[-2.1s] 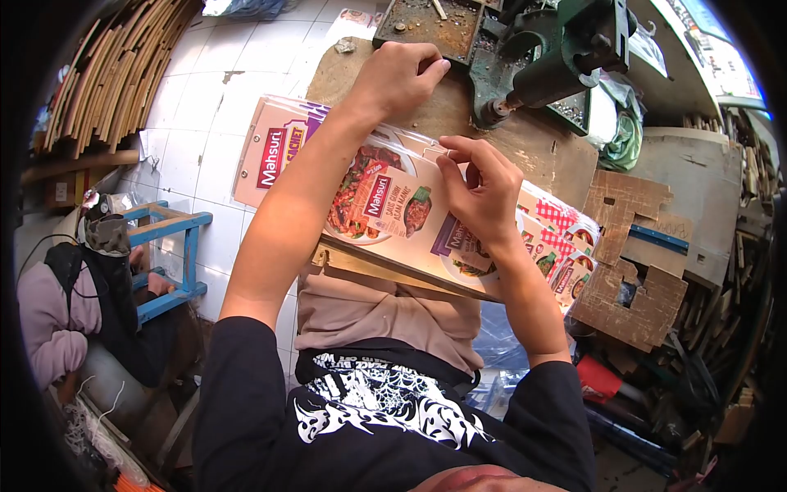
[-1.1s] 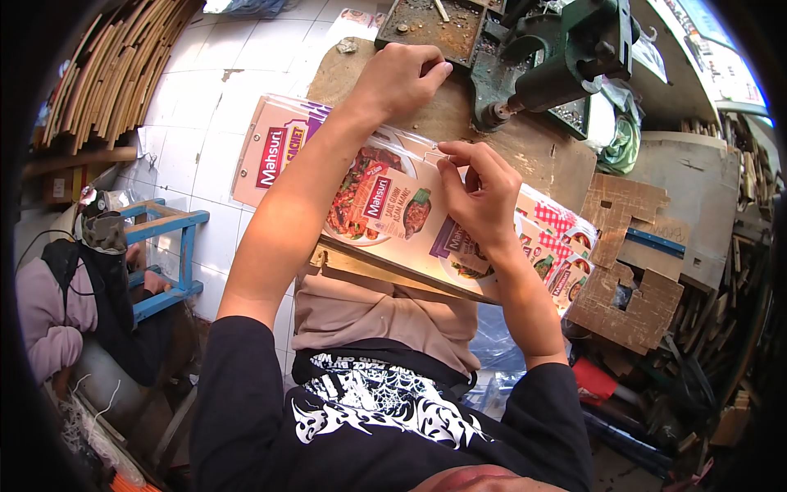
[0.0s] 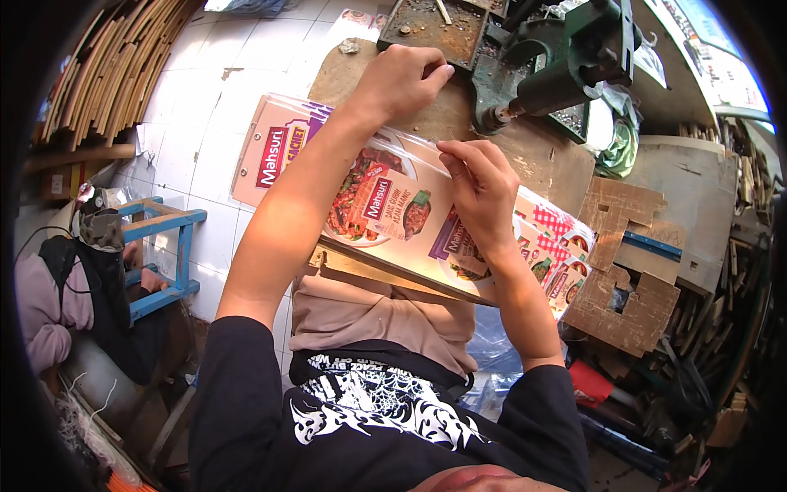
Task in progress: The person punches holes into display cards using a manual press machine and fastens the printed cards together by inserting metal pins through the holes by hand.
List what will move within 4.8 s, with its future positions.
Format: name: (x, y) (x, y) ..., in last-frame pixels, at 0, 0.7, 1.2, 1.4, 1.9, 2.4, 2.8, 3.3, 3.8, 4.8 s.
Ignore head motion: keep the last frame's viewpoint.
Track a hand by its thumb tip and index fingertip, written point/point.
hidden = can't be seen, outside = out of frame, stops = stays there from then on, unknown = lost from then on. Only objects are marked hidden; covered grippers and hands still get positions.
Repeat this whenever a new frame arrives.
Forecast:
stack of printed Mahsuri display cards: (417, 213) (417, 213) (417, 213) (417, 213) (417, 213) (417, 213) (417, 213) (416, 215) (420, 218) (433, 203)
small metal wire pin: (434, 146) hidden hidden hidden hidden hidden hidden hidden (449, 210) hidden
left hand: (450, 69)/(438, 67) (449, 71)/(437, 69) (450, 71)/(437, 69) (449, 71)/(437, 69) (450, 72)/(439, 71) (449, 71)/(438, 69) (449, 71)/(437, 68) (450, 71)/(439, 68) (449, 68)/(439, 62) (261, 148)/(241, 126)
right hand: (443, 159)/(445, 144) (426, 159)/(436, 138) (426, 160)/(439, 133) (426, 162)/(438, 134) (431, 163)/(439, 135) (421, 161)/(437, 133) (424, 159)/(437, 135) (428, 161)/(438, 139) (430, 290)/(447, 221) (581, 260)/(599, 255)

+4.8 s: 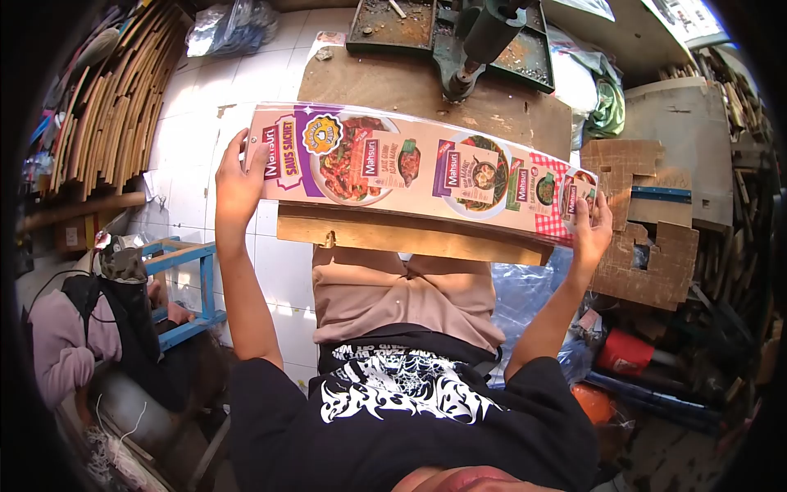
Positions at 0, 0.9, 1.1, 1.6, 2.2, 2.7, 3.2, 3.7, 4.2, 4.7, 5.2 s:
left hand: (265, 142)/(245, 131) (266, 134)/(252, 132) (267, 134)/(250, 130) (266, 135)/(255, 128) (261, 131)/(259, 124) (264, 134)/(261, 126) (263, 137)/(259, 127) (265, 140)/(255, 136) (264, 144)/(258, 140) (265, 149)/(251, 145) (256, 172)/(241, 160)
right hand: (581, 198)/(599, 191) (586, 199)/(592, 185) (586, 198)/(592, 184) (586, 193)/(592, 177) (584, 190)/(588, 176) (584, 191)/(587, 178) (584, 194)/(587, 180) (583, 192)/(586, 180) (580, 197)/(584, 185) (580, 198)/(582, 187) (578, 198)/(584, 192)

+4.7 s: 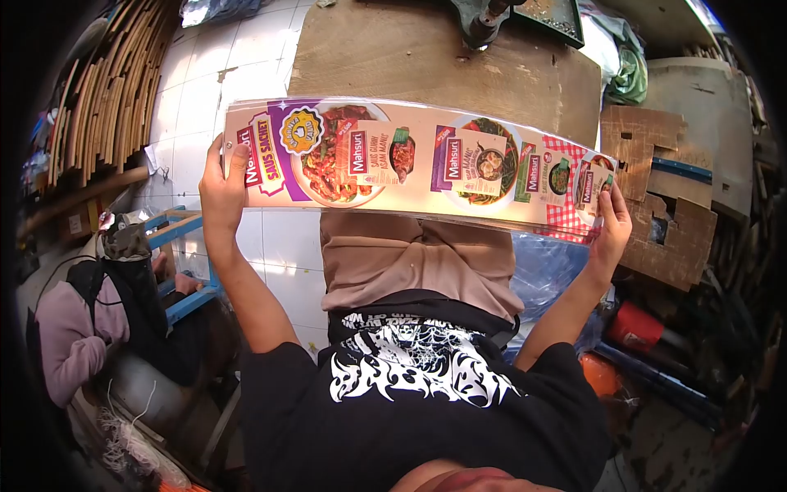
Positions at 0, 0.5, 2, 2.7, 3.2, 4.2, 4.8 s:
small metal wire pin: hidden hidden hidden (507, 144) (498, 153) (438, 212) hidden
left hand: (242, 143)/(230, 135) (235, 170)/(218, 157) (242, 152)/(223, 134) (269, 147)/(241, 118) stops
right hand: (604, 193)/(607, 178) (602, 193)/(609, 185) (615, 207)/(619, 201) (516, 161)/(519, 148) (512, 163)/(512, 154) (453, 226)/(445, 219) (375, 284)/(369, 279)

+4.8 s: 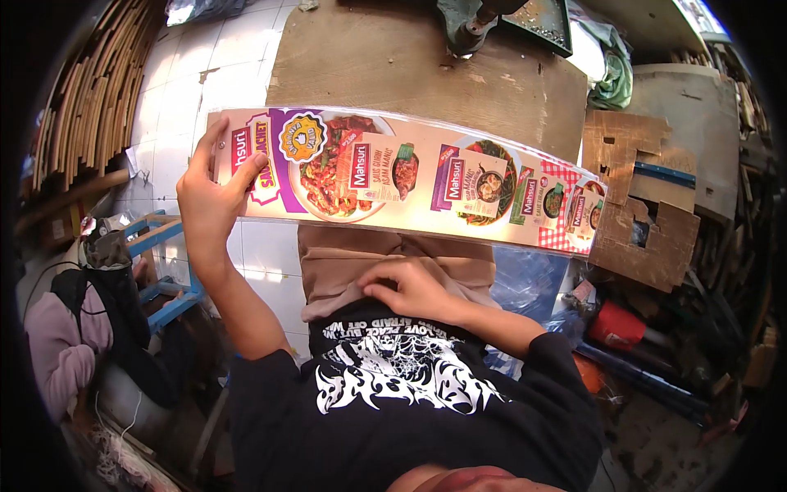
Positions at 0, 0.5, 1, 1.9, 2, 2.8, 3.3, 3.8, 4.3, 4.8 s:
stack of printed Mahsuri display cards: (418, 176) (402, 172) stops
single Mahsuri display card with white back: hidden (414, 173) (458, 257) (464, 229) (465, 229) (466, 228) (466, 235) (479, 244) (498, 299) (498, 317)
small metal wire pin: hidden hidden (494, 173) (452, 101) (453, 101) (433, 112) (420, 120) (510, 82) hidden hidden
left hand: (258, 154)/(228, 119) (220, 155)/(212, 119) (407, 154)/(415, 125) (398, 135)/(437, 104) (400, 137)/(440, 105) (383, 130)/(444, 110) (406, 130)/(449, 107) (420, 139)/(452, 111) (418, 240)/(481, 204) (418, 227)/(454, 202)
right hand: (372, 297)/(364, 292) (374, 319)/(353, 315) (481, 203)/(502, 138) (453, 117)/(463, 87) (455, 117)/(465, 87) (451, 127)/(461, 90) (432, 140)/(433, 105) (520, 98)/(520, 88) (491, 282)/(465, 263) (539, 306)/(520, 268)

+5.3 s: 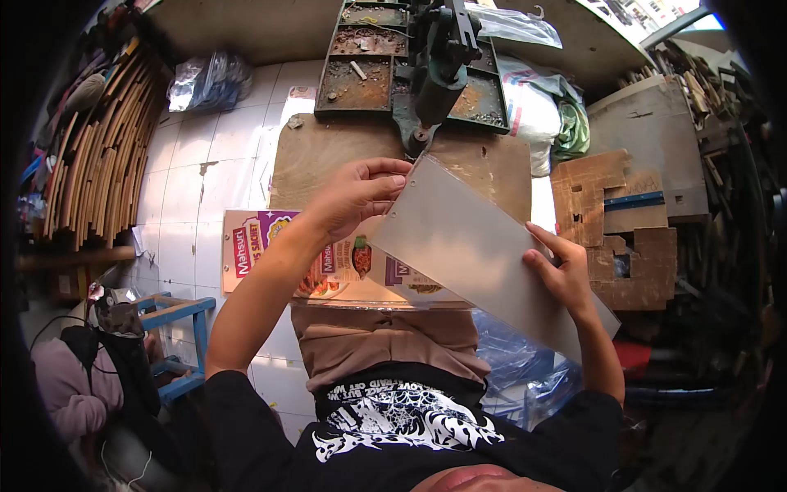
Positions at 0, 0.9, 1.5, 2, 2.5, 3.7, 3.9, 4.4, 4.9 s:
single Mahsuri display card with white back: (492, 256) (488, 203) (489, 203) (485, 204) (485, 205) (480, 203) (479, 202) (478, 201) (483, 206)
left hand: (401, 174)/(410, 171) (417, 145)/(414, 129) (414, 146)/(412, 132) (415, 146)/(425, 141) (422, 152)/(429, 142) (420, 132)/(417, 132) (421, 131)/(419, 132) (417, 127)/(415, 130) (404, 145)/(402, 153)
right hand: (527, 256)/(530, 227) (518, 203)/(522, 183) (519, 199)/(520, 185) (521, 199)/(521, 181) (524, 204)/(524, 187) (517, 199)/(520, 182) stops

